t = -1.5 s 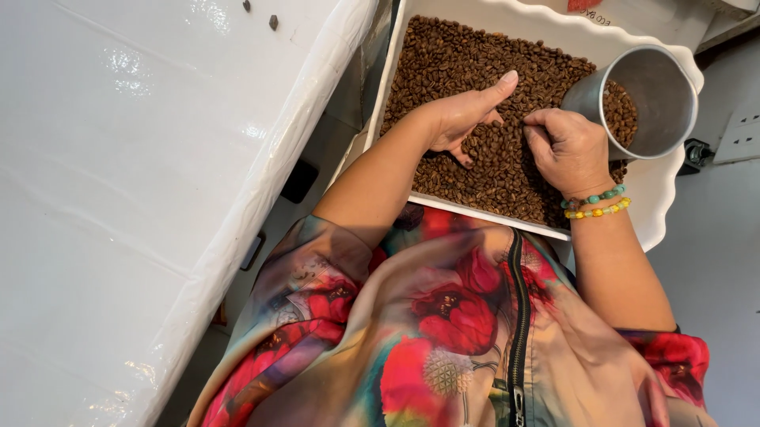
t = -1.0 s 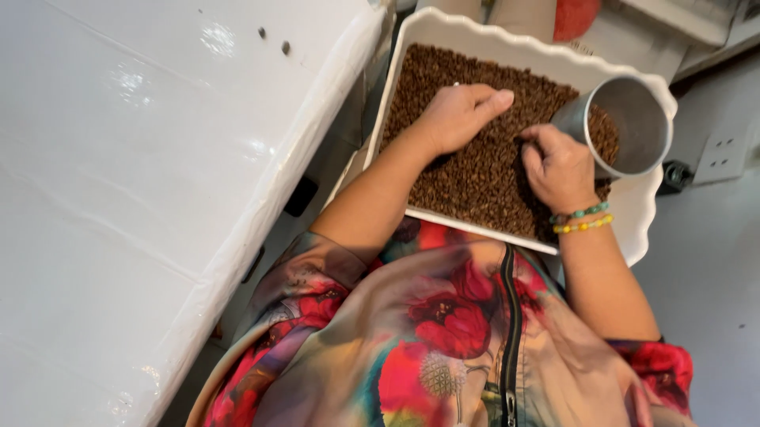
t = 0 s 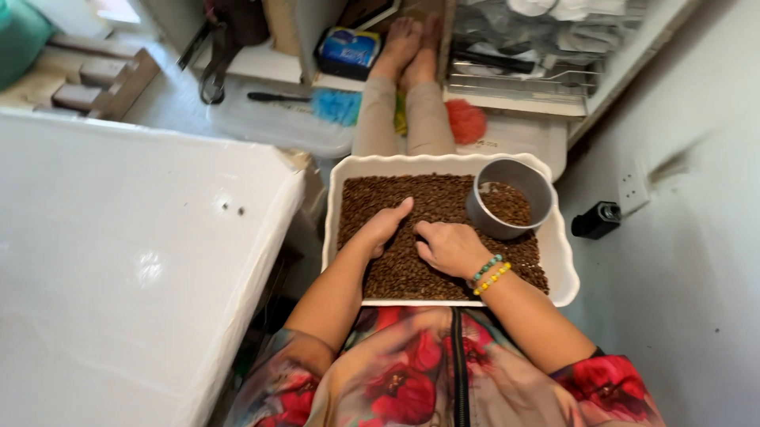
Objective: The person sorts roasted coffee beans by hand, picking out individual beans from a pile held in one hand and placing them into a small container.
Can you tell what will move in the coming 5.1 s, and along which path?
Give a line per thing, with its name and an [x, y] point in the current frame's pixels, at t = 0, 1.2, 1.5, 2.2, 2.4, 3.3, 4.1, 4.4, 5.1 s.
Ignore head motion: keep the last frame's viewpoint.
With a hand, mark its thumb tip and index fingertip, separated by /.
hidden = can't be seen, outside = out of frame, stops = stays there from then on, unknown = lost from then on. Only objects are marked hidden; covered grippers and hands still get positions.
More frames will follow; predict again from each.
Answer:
few roasted coffee beans: hidden hidden hidden [425, 214] [423, 212] [429, 213] hidden hidden [444, 211]
left hand: [421, 196]/[410, 212] [410, 230]/[393, 214] [407, 230]/[394, 214] [421, 223]/[421, 214] [423, 222]/[419, 209] [426, 222]/[427, 210] [404, 184]/[410, 198] [420, 197]/[426, 195] [433, 206]/[441, 207]
right hand: [420, 242]/[424, 234] [423, 237]/[424, 238] [425, 240]/[426, 243] [431, 212]/[429, 218] [427, 210]/[428, 215] [436, 208]/[434, 214] [445, 196]/[441, 206] [444, 198]/[440, 210] [460, 187]/[437, 206]

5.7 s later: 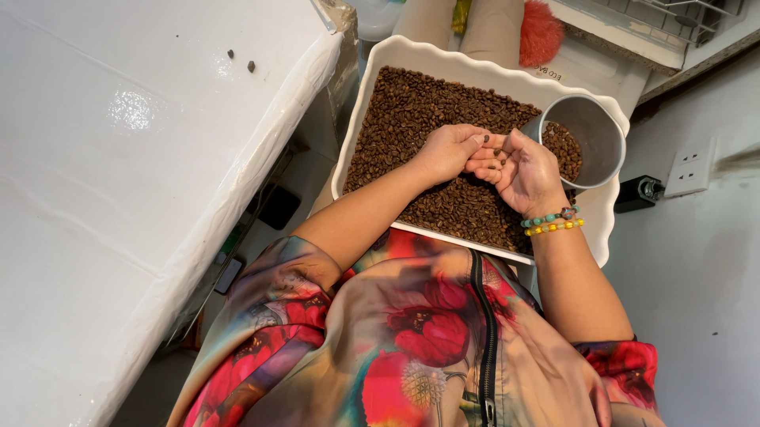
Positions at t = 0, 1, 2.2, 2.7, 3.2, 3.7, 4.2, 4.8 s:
left hand: [480, 138]/[488, 134] [475, 132]/[483, 132] [466, 112]/[456, 142] [456, 106]/[457, 142] [469, 99]/[470, 141] [461, 98]/[477, 149] [457, 105]/[476, 154] [453, 104]/[478, 155]
right hand: [516, 130]/[484, 140] [506, 133]/[497, 144] [572, 121]/[573, 118] [481, 177]/[481, 145] [475, 173]/[473, 141] [482, 161]/[483, 155] [474, 170]/[472, 162] [475, 166]/[474, 160]

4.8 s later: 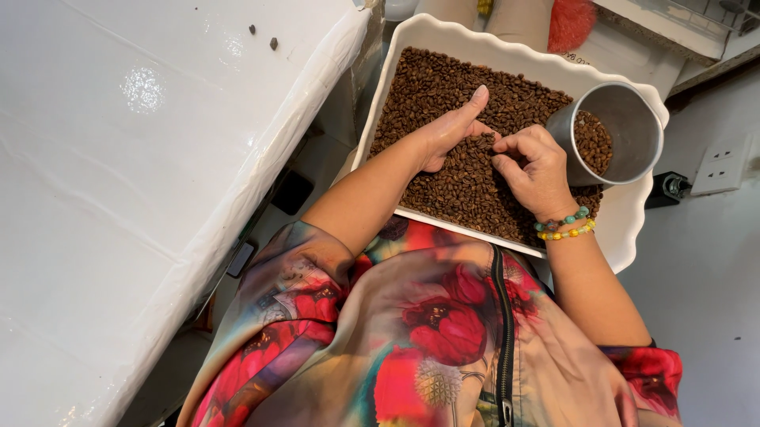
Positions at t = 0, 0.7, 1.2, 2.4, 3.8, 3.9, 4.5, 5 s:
left hand: [479, 87]/[501, 143] [478, 81]/[499, 135] [483, 81]/[502, 135] [474, 115]/[464, 104] [462, 53]/[463, 88] [472, 49]/[469, 87] [456, 51]/[489, 108] [454, 62]/[486, 118]
right hand: [497, 155]/[497, 148] [480, 163]/[480, 150] [467, 166]/[465, 158] [500, 142]/[495, 141] [485, 123]/[490, 102] [475, 117]/[485, 98] [512, 102]/[504, 98] [483, 150]/[477, 140]

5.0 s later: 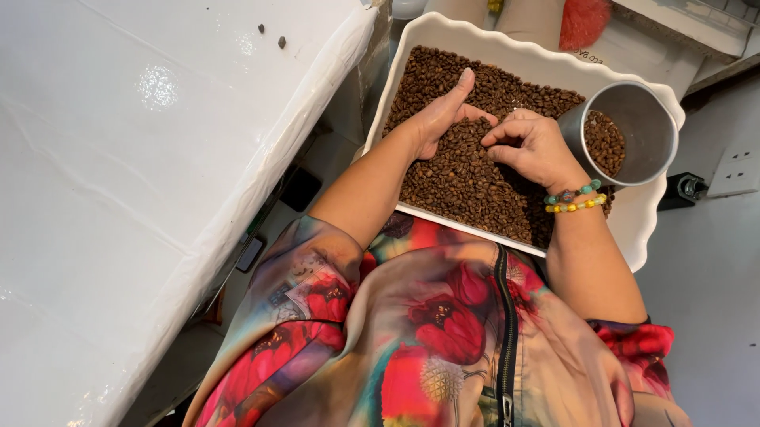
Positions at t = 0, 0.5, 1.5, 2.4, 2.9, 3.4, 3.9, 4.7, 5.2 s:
left hand: [465, 69]/[496, 123] [464, 73]/[496, 124] [468, 73]/[499, 128] [476, 78]/[502, 132] stops
right hand: [493, 155]/[488, 144] [487, 164]/[482, 150] [525, 121]/[526, 111] [514, 164]/[507, 157] [506, 170]/[500, 160] [513, 157]/[507, 153] [506, 160]/[501, 149] [505, 154]/[500, 144] [501, 161]/[498, 151]

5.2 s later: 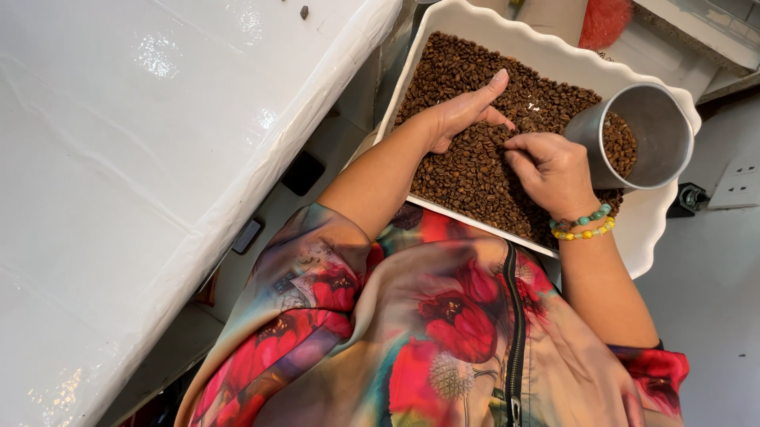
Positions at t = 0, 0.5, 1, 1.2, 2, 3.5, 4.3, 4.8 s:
left hand: [499, 71]/[514, 106] [503, 72]/[514, 128] [502, 74]/[517, 130] [504, 75]/[515, 130] [504, 77]/[514, 130] [506, 83]/[506, 106] [524, 85]/[512, 134] [532, 101]/[512, 134]
right hand: [515, 156]/[513, 145] [496, 162]/[492, 157] [546, 130]/[547, 137] [571, 117]/[568, 135] [494, 168]/[490, 158] [511, 177]/[499, 164] [512, 171]/[523, 179] [674, 134]/[674, 141]

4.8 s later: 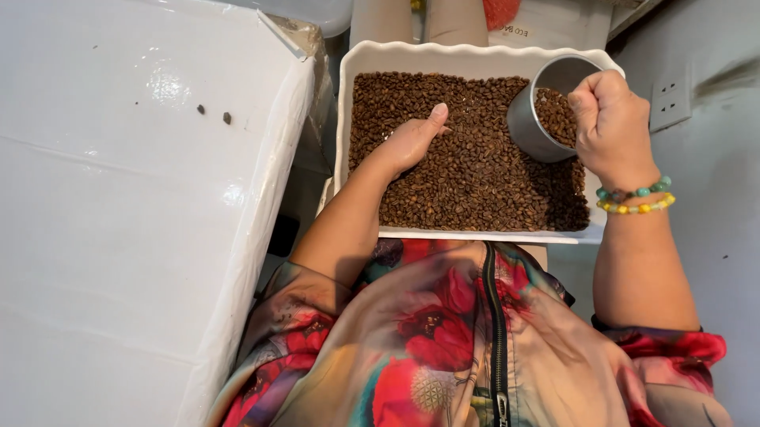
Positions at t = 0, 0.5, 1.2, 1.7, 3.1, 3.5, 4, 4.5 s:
white scalloped tray of coffee beans: [480, 144] [480, 144] [480, 144] [480, 144] [480, 144] [472, 161] [479, 149] [479, 149]
left hand: [442, 107]/[445, 136] [453, 113]/[440, 138] [432, 97]/[421, 124] [436, 94]/[430, 124] [425, 78]/[446, 120] [431, 89]/[434, 105] [418, 82]/[448, 123] [419, 80]/[449, 120]
right hand: [579, 94]/[582, 100] [572, 99]/[570, 104] [501, 212]/[511, 150] [494, 194]/[490, 147] [460, 236]/[465, 227] [440, 256]/[443, 252] [478, 122]/[463, 116] [472, 145]/[464, 136]

